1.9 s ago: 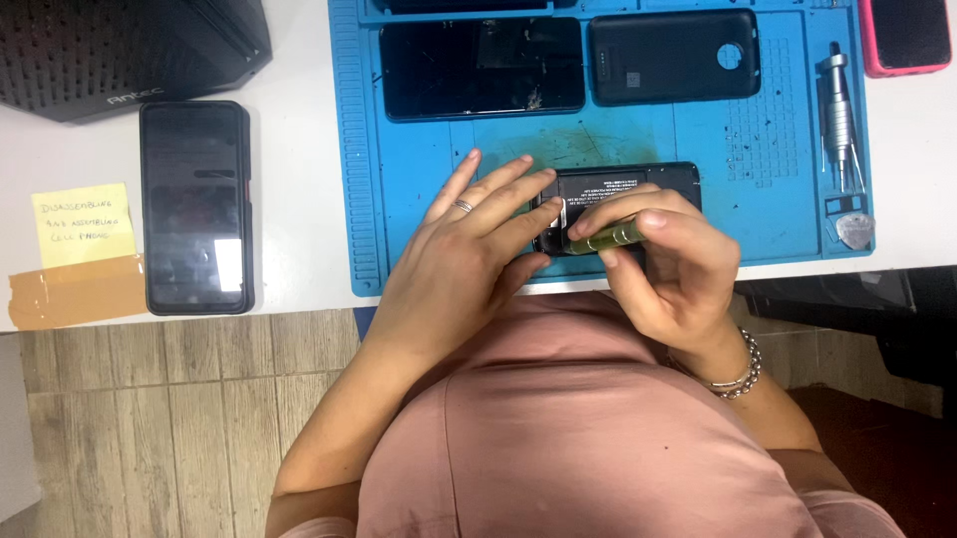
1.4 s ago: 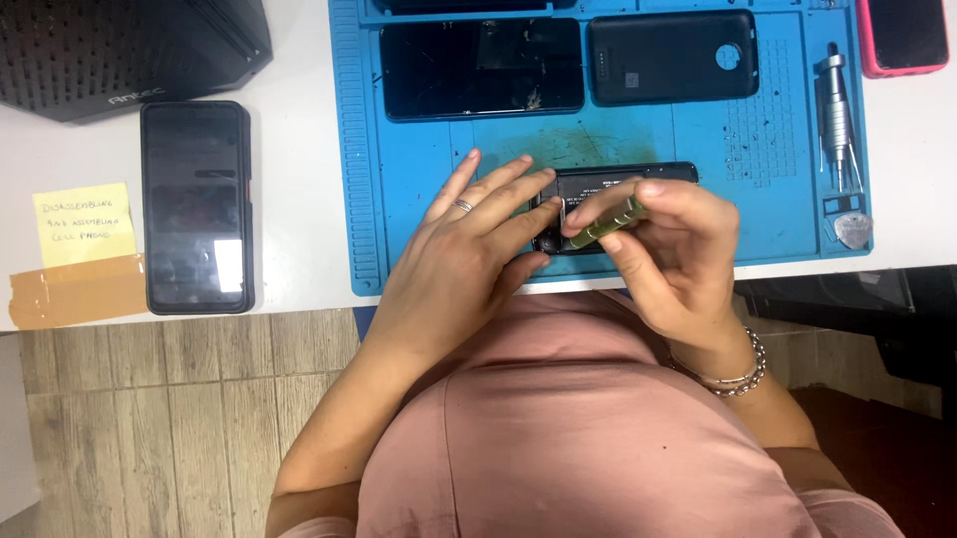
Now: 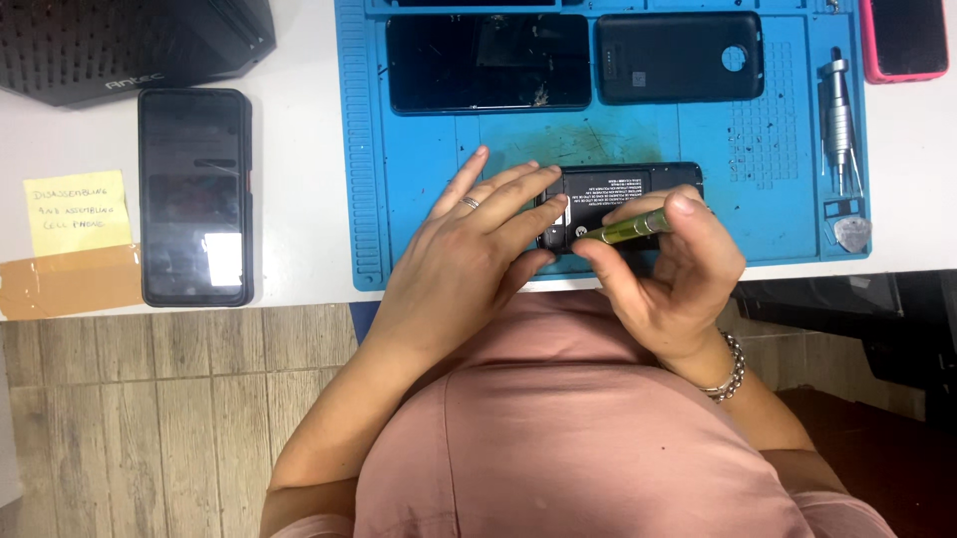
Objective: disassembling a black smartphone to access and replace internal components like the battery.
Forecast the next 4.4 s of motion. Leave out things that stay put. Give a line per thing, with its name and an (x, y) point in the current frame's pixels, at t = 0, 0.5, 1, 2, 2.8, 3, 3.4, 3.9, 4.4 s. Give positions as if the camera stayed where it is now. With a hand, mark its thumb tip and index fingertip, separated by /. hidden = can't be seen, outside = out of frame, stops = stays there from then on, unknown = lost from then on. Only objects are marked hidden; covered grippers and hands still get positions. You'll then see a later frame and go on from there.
green precision screwdriver: (628, 229) (618, 235) (603, 251) (622, 209) (621, 219) (617, 228) (614, 228) (676, 180) (727, 184)
left hand: (552, 251)/(563, 204) (549, 254)/(562, 205) (549, 258)/(564, 201) (554, 257)/(564, 202) (553, 255)/(564, 203) (553, 256)/(562, 205) (551, 258)/(563, 203) (554, 258)/(567, 202) (560, 258)/(576, 181)
right hand: (580, 248)/(679, 209) (574, 250)/(659, 214) (586, 254)/(636, 240) (612, 232)/(681, 169) (611, 241)/(673, 189) (609, 247)/(667, 205) (584, 252)/(648, 200) (648, 204)/(762, 108) (711, 189)/(821, 126)

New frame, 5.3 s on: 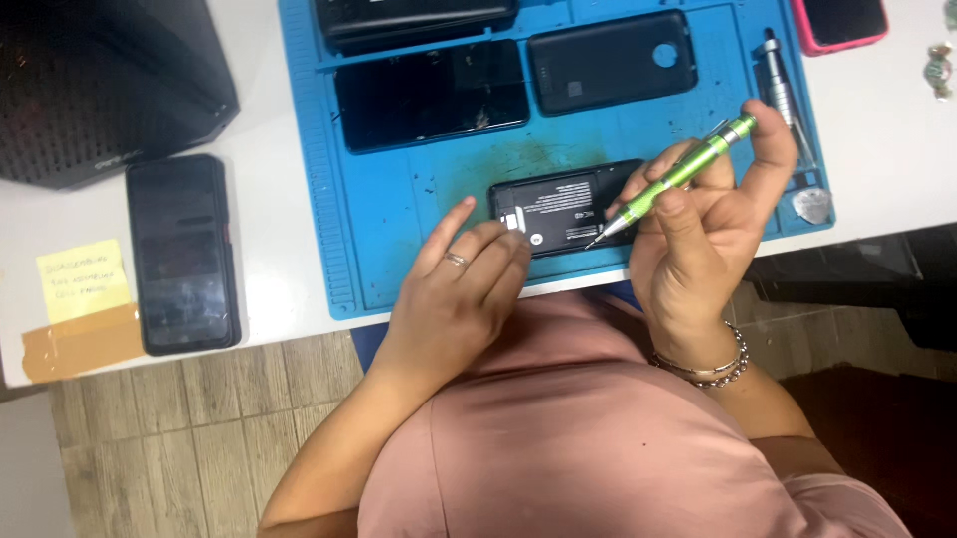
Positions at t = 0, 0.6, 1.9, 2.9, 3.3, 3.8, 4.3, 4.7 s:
green precision screwdriver: (676, 176) (756, 132) (725, 142) stops
silver precision screwdriver: (779, 90) (779, 90) (774, 82) (553, 213) (548, 217) (533, 235) stops
left hand: (520, 254)/(526, 252) (528, 241)/(532, 235) (519, 247)/(524, 241) (505, 245)/(508, 221) (502, 242)/(507, 220) stops
right hand: (663, 185)/(756, 111) (730, 161)/(778, 104) (750, 114)/(794, 95) (546, 242)/(587, 169) (541, 243)/(578, 174) (531, 265)/(543, 206) (554, 239)/(541, 205) (540, 252)/(534, 214)

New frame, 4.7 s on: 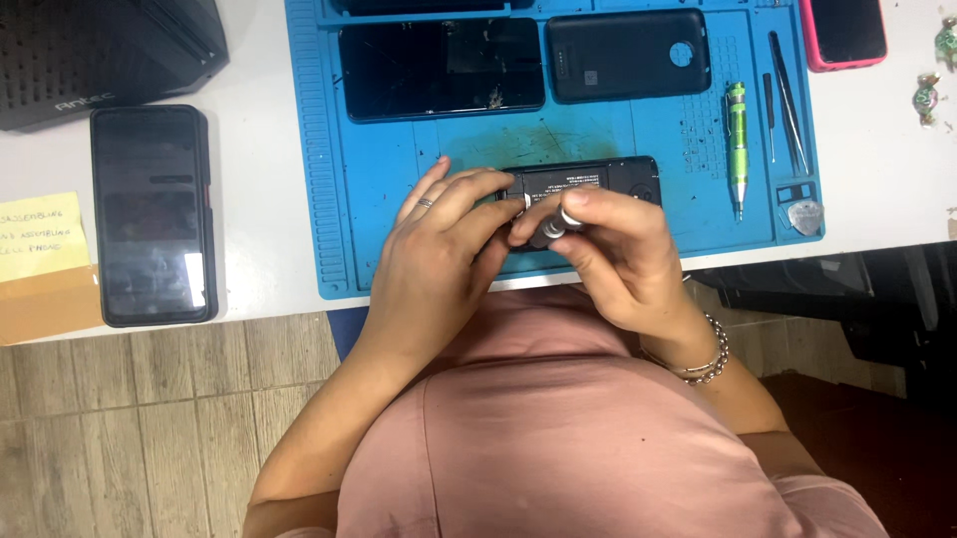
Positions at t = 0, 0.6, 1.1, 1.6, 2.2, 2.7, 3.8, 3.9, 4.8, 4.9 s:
silver precision screwdriver: (559, 223) (563, 217) (555, 207) (558, 210) (561, 211) (562, 204) (619, 189) (625, 185) (685, 173) (678, 171)
left hand: (509, 227)/(522, 205) (514, 226)/(518, 214) (508, 222)/(522, 209) (446, 203)/(489, 164) (460, 205)/(499, 179) (481, 210)/(506, 192) (526, 245)/(521, 234) (527, 240)/(525, 237) (427, 192)/(436, 186) (409, 198)/(414, 199)
right hand: (560, 241)/(567, 199) (539, 270)/(579, 189) (548, 236)/(574, 167) (538, 251)/(582, 171) (583, 215)/(590, 176) (546, 235)/(590, 160) (588, 203)/(671, 139) (597, 202)/(686, 133) (668, 183)/(767, 114) (664, 183)/(757, 115)

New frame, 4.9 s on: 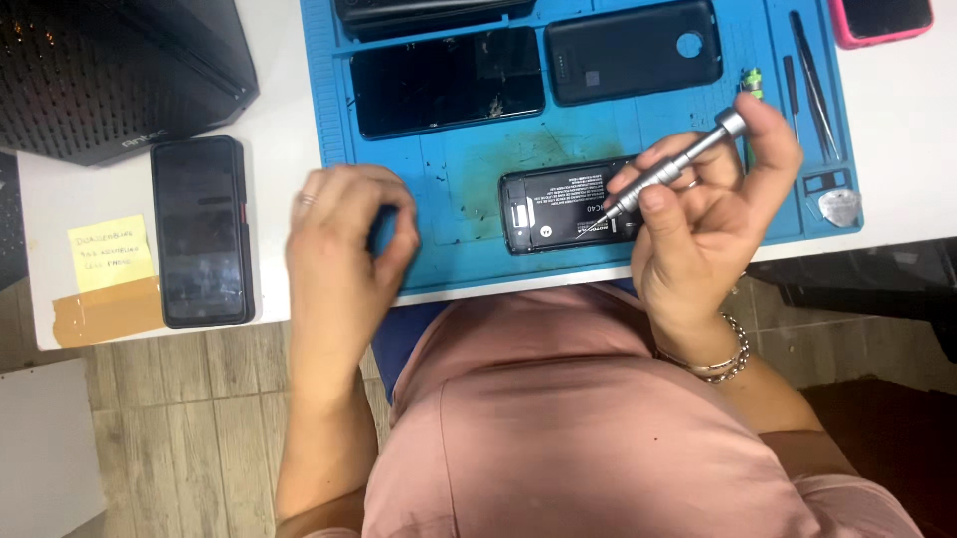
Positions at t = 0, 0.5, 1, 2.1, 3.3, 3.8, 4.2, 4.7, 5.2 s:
silver precision screwdriver: (667, 170) (659, 172) (661, 173) (559, 197) (589, 239) (866, 157) (858, 158) (852, 150) (863, 151)
black phone battery: (570, 206) (570, 206) (570, 206) (570, 206) (584, 188) (639, 63) (614, 64) (625, 96) (628, 103)
black phone with cracked screen: (447, 84) (447, 84) (447, 84) (447, 84) (447, 84) (447, 84) (447, 84) (447, 84) (524, 73)
opened black smartphone body: (580, 205) (580, 205) (580, 205) (580, 205) (613, 179) (591, 207) stops
left hand: (403, 210)/(406, 211) (428, 218)/(429, 217) (434, 209)/(440, 210) (529, 252)/(519, 176) (598, 250)/(591, 181) (640, 96)/(633, 20) (593, 116)/(596, 39) (606, 144)/(616, 67) (500, 115)/(509, 39)
right hand: (651, 183)/(748, 107) (641, 181)/(740, 107) (638, 187)/(741, 110) (545, 226)/(576, 139) (581, 251)/(583, 211) (813, 161)/outside (807, 166)/outside (805, 159)/outside (814, 160)/outside

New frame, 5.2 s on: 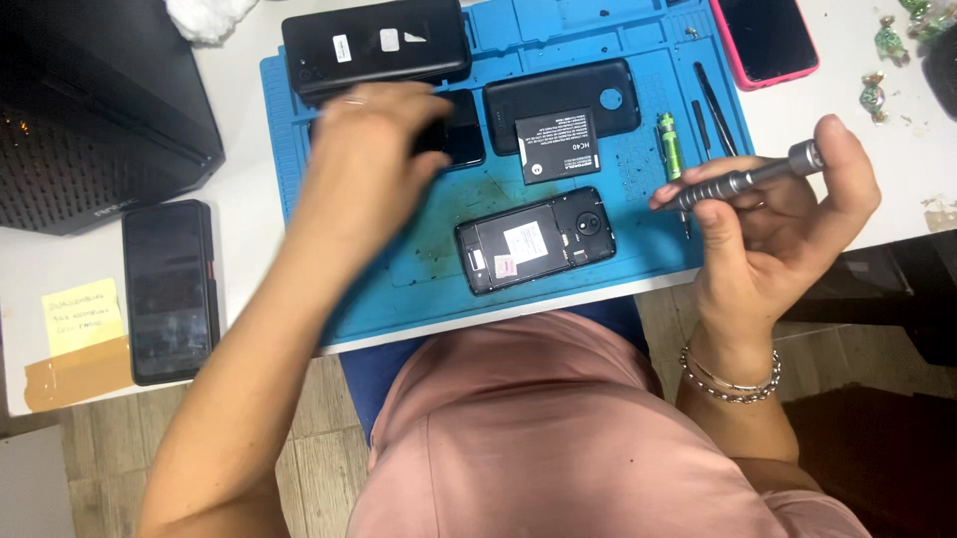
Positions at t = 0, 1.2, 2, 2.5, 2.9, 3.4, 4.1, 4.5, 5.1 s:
silver precision screwdriver: (733, 182) (746, 187) (668, 179) (660, 178) (657, 179) (667, 179) stops
black phone battery: (558, 145) (558, 145) (558, 145) (558, 145) (482, 173) (550, 115) stops
black phone back cover: (561, 96) (561, 96) (568, 102) (440, 126) (435, 131) (435, 131) (465, 128) (378, 134) (481, 131)
black phone with cracked screen: (452, 131) outside (539, 27) stops
left hand: (443, 165)/(445, 101) (560, 58)/(530, 0) (487, 145)/(529, 123) (398, 174)/(415, 146) (471, 211)/(471, 139) (546, 83)/(556, 66) (458, 133)/(458, 121) (482, 123)/(480, 124) (468, 126)/(462, 127)
right hand: (701, 191)/(827, 129) (709, 200)/(827, 138) (639, 190)/(731, 123) (633, 188)/(717, 123) (631, 189)/(716, 125) (640, 191)/(731, 122) (636, 192)/(722, 127) (639, 194)/(727, 127) (644, 190)/(731, 130)

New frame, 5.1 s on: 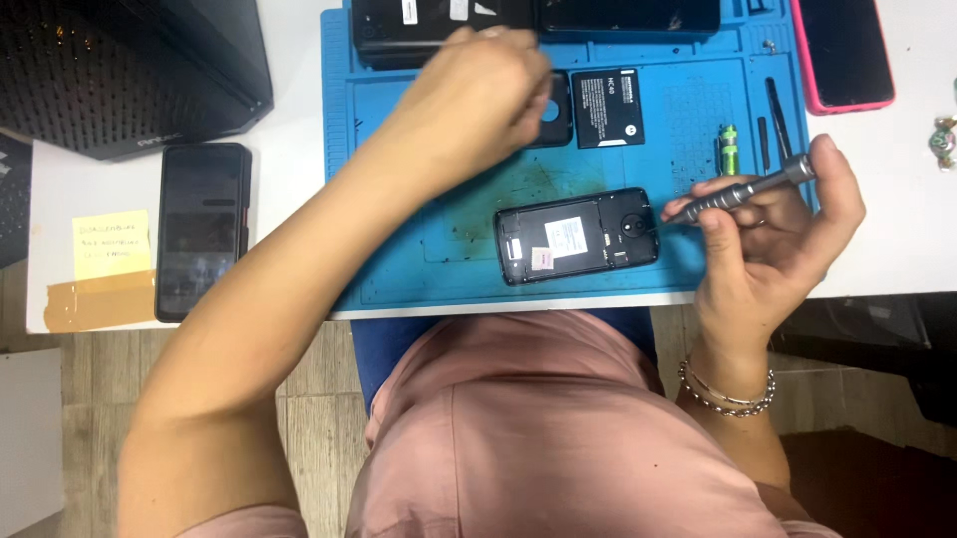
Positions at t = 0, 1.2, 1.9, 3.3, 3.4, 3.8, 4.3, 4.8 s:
green precision screwdriver: (728, 152) (728, 152) (728, 152) (728, 152) (728, 152) (728, 152) (735, 153) (667, 158)
silver precision screwdriver: (736, 194) (709, 187) (699, 186) (727, 119) (808, 109) (820, 135) (793, 114) (793, 114)
black phone back cover: (547, 114) (493, 109) stops
left hand: (527, 108)/(522, 108) (412, 235)/(423, 227) (528, 274)/(538, 201) (575, 271)/(577, 212) stops
right hand: (707, 199)/(819, 149) (694, 191)/(802, 140) (675, 204)/(783, 142) (693, 137)/(801, 76) (779, 124)/(916, 58) (794, 157)/(847, 123) (717, 180)/(748, 147) (667, 164)/(721, 94)

